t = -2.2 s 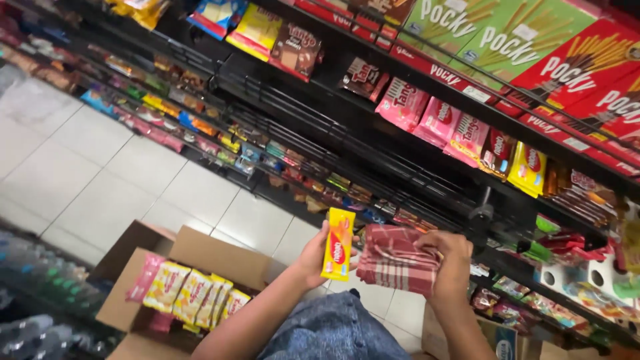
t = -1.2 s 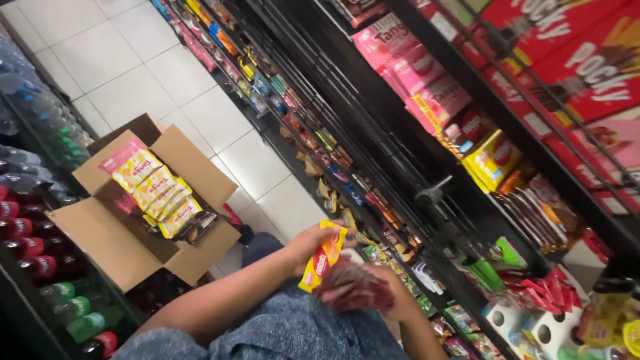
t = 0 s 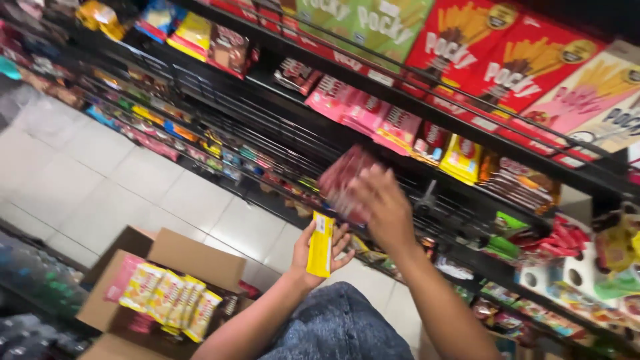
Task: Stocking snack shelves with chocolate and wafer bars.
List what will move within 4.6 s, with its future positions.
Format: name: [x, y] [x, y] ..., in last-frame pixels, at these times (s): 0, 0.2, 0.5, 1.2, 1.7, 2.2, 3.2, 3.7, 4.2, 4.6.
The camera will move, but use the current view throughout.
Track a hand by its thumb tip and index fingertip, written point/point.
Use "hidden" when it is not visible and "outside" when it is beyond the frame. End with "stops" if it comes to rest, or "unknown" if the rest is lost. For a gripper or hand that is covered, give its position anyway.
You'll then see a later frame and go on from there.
yellow Nabati wafer pack: [321, 245] [291, 253] [280, 253] [288, 244] [316, 231] [319, 239] [331, 234] [345, 235] [382, 196] [435, 136]
red plaid cloth: [348, 182] [334, 154] [351, 138] stops
black barcode scanner: [425, 203] [425, 203] [425, 203] [418, 197] [410, 214] [358, 272] [421, 195] [439, 202] [430, 177] [430, 177]
left hand: [315, 225]/[334, 220] [279, 226]/[300, 225] [264, 226]/[284, 228] [280, 221]/[300, 226] [303, 212]/[326, 211] [317, 221]/[337, 228] [328, 231]/[331, 206] [339, 249]/[342, 228] [380, 243]/[384, 197] [434, 174]/[433, 127]
right hand: [359, 205]/[354, 183] [344, 167]/[349, 151] [344, 190]/[355, 192] [417, 201]/[440, 188] [402, 271]/[428, 234] [364, 297]/[366, 273] [417, 221]/[438, 189] [441, 184]/[443, 182] [447, 227]/[467, 208] [462, 245]/[476, 228]

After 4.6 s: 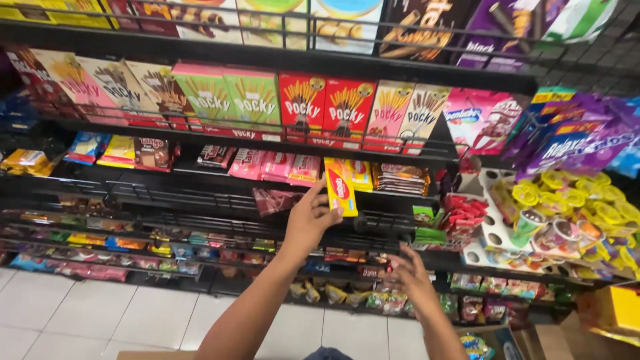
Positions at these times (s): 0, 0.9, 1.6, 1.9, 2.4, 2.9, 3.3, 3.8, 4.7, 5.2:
yellow Nabati wafer pack: [341, 187] [351, 173] [352, 171] [352, 172] [353, 175] [334, 187] stops
left hand: [340, 212]/[327, 180] [347, 171]/[338, 160] [353, 174]/[344, 158] [354, 173]/[344, 158] [355, 175]/[345, 160] [302, 294]/[300, 292] outside outside outside outside
right hand: [396, 263]/[402, 246] [399, 267]/[399, 255] [398, 266]/[399, 255] [395, 262]/[396, 253] [390, 254]/[388, 245] [362, 290]/[356, 292] [315, 333]/[313, 337] [300, 359]/outside [355, 334]/[352, 339] [330, 353]/[329, 358]

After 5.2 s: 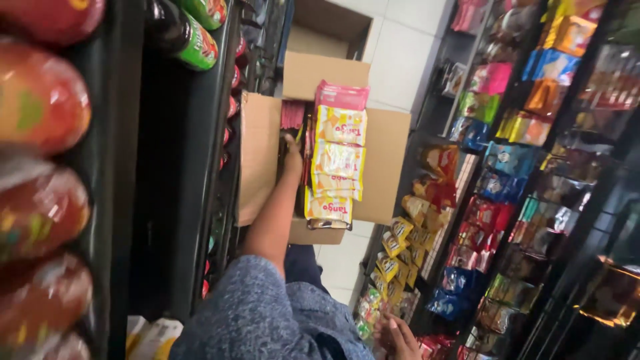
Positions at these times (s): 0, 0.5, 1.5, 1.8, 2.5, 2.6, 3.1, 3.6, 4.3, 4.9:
red plaid cloth: outside outside outside outside outside [630, 359] [497, 316] [471, 352] [466, 343] outside
yellow Nabati wafer pack: hidden [296, 153] [487, 325] [465, 279] [462, 256] [462, 257] [439, 328] [498, 319] [507, 295] [491, 262]
left hand: [290, 136]/[301, 141] [293, 151]/[296, 152] [519, 304]/[514, 322] [477, 262]/[478, 278] [485, 229]/[498, 259] [484, 226]/[499, 264] [487, 302]/[494, 333] [525, 317]/[523, 316] [516, 268]/[533, 300] [517, 231]/[523, 264]
right hand: [393, 324]/[386, 314] [395, 325]/[391, 314] outside outside outside outside outside outside outside outside

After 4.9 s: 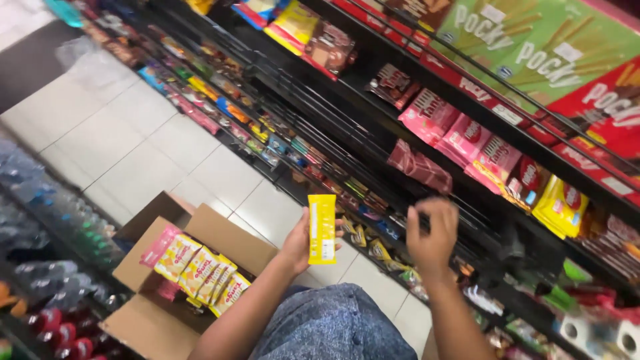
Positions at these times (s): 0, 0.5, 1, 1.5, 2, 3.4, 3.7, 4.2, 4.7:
black barcode scanner: [518, 250] [518, 250] [509, 234] [435, 293] [388, 304] [542, 255] [544, 241] [555, 258] [567, 269]
yellow Nabati wafer pack: [322, 229] [350, 241] [359, 240] [339, 223] [332, 229] [417, 223] [426, 214] [455, 211] [514, 204]
left hand: [306, 207]/[335, 210] [347, 211]/[372, 228] [365, 220]/[388, 232] [339, 216]/[362, 215] [339, 230]/[355, 226] [430, 240]/[455, 234] [444, 234]/[440, 245] [489, 245]/[487, 243] [569, 251]/[552, 249]
right hand: [410, 210]/[421, 205] [541, 271]/[487, 246] [497, 264]/[498, 250] [420, 316]/[418, 291] [397, 320]/[388, 288] [536, 234]/[525, 225] [528, 231]/[518, 219] [528, 266]/[539, 250] [554, 271]/[534, 272]

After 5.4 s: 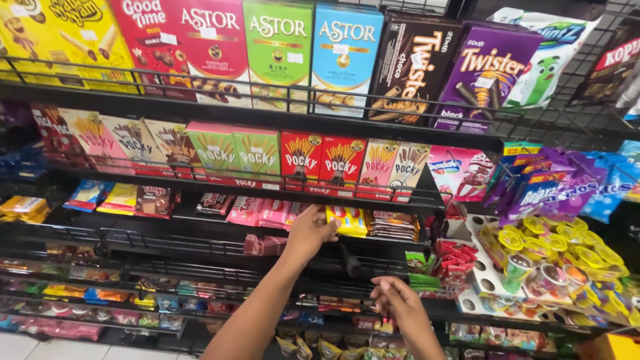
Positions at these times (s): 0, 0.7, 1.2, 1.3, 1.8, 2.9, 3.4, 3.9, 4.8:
yellow Nabati wafer pack: [342, 220] [349, 215] [353, 219] [353, 219] [352, 220] [354, 228] stops
left hand: [338, 223]/[335, 205] [344, 214]/[334, 207] [352, 218]/[342, 209] [353, 218]/[342, 213] [352, 217]/[344, 209] [311, 333]/[310, 331] outside outside outside
right hand: [385, 284]/[374, 283] [406, 297]/[395, 296] [407, 300]/[397, 298] [408, 300]/[398, 299] [410, 304]/[399, 302] [364, 358]/outside unknown

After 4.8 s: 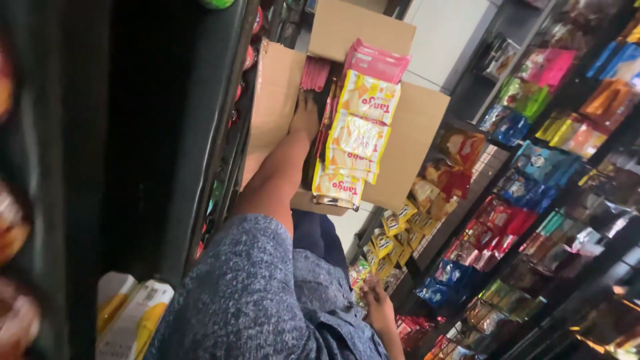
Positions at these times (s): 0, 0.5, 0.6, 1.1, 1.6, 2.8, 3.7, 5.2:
yellow Nabati wafer pack: hidden [296, 109] [297, 112] [482, 341] outside outside outside outside
left hand: [314, 121]/[311, 107] [302, 133]/[300, 122] [306, 139]/[304, 115] [484, 329]/[507, 292] outside outside outside outside
right hand: [365, 288]/[365, 283] [375, 275]/[378, 267] [377, 276]/[380, 266] outside/[500, 351] outside outside outside outside

